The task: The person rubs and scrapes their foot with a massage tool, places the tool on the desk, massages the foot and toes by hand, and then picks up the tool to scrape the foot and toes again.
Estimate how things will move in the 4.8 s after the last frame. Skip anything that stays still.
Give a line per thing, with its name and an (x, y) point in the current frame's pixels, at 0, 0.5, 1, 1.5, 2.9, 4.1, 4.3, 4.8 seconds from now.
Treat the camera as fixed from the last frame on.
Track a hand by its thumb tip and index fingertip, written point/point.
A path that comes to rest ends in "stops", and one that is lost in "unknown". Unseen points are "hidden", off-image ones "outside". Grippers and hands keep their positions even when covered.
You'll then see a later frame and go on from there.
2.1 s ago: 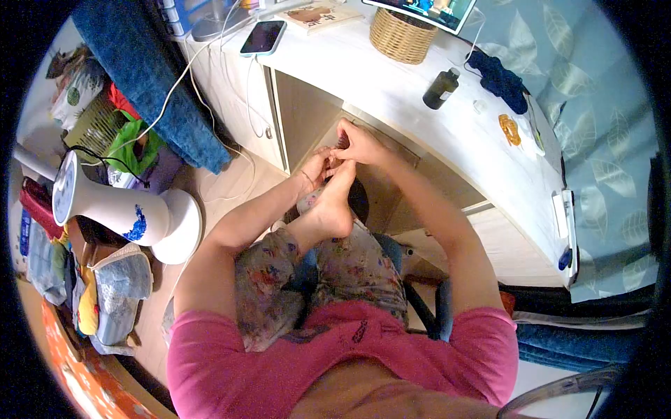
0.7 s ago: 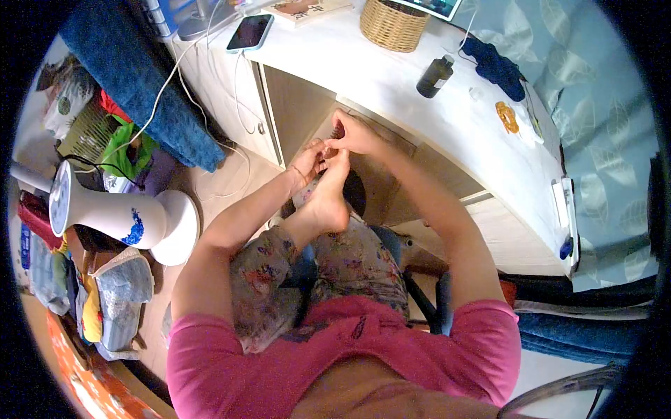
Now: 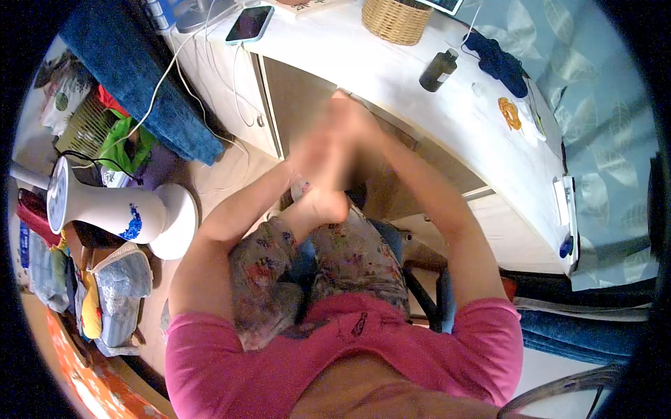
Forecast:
brown wooden massage comb: (334, 128) (332, 129) (338, 120) (339, 114) (338, 126) (364, 128) (368, 125) (375, 130)
left hand: (330, 129)/(337, 130) (325, 134)/(331, 136) (327, 132)/(332, 135) (326, 128)/(336, 132) (326, 132)/(333, 134) (348, 130)/(348, 134) (344, 129)/(348, 134) (348, 130)/(354, 132)
right hand: (324, 129)/(337, 112) (326, 141)/(332, 123) (327, 128)/(340, 115) (327, 125)/(340, 112) (329, 137)/(337, 122) (366, 118)/(374, 119) (356, 123)/(369, 118) (365, 130)/(375, 127)

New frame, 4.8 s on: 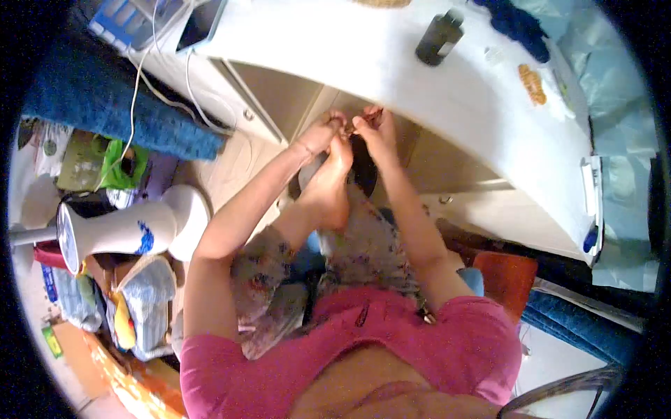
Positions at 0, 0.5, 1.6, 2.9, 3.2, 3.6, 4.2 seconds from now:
brown wooden massage comb: (368, 117) (370, 121) (371, 119) (364, 128) (366, 122) (363, 128) (363, 133)
right hand: (356, 119)/(367, 113) (354, 118)/(370, 118) (355, 122)/(371, 120) (347, 122)/(364, 121) (349, 116)/(365, 120) (348, 124)/(364, 122) (348, 130)/(364, 127)

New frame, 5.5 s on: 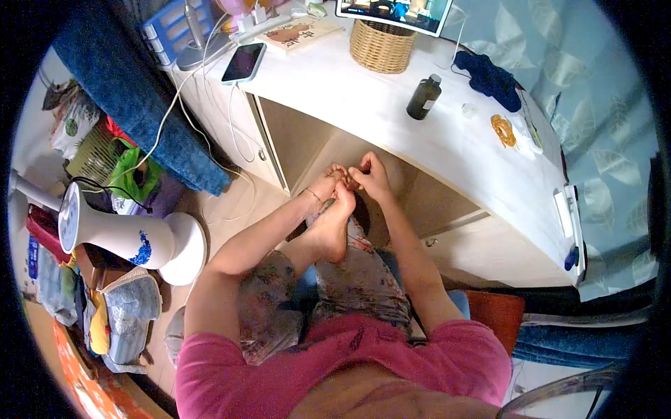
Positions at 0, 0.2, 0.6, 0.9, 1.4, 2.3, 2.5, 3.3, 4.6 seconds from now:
brown wooden massage comb: (362, 171) (363, 169) (362, 172) (364, 172) (364, 156) (365, 161) (362, 159) (368, 160) (373, 169)
left hand: (342, 169)/(347, 172) (340, 170)/(345, 172) (341, 166)/(346, 172) (342, 169)/(348, 172) (353, 164)/(353, 163) (358, 174)/(353, 172) (358, 172)/(353, 170) (355, 175)/(351, 165) (354, 180)/(354, 170)
right hand: (352, 164)/(365, 163) (352, 162)/(366, 164) (352, 163)/(365, 164) (353, 167)/(363, 167) (352, 152)/(365, 150) (366, 167)/(360, 161) (368, 151)/(361, 149) (362, 162)/(356, 160) (369, 165)/(363, 161)

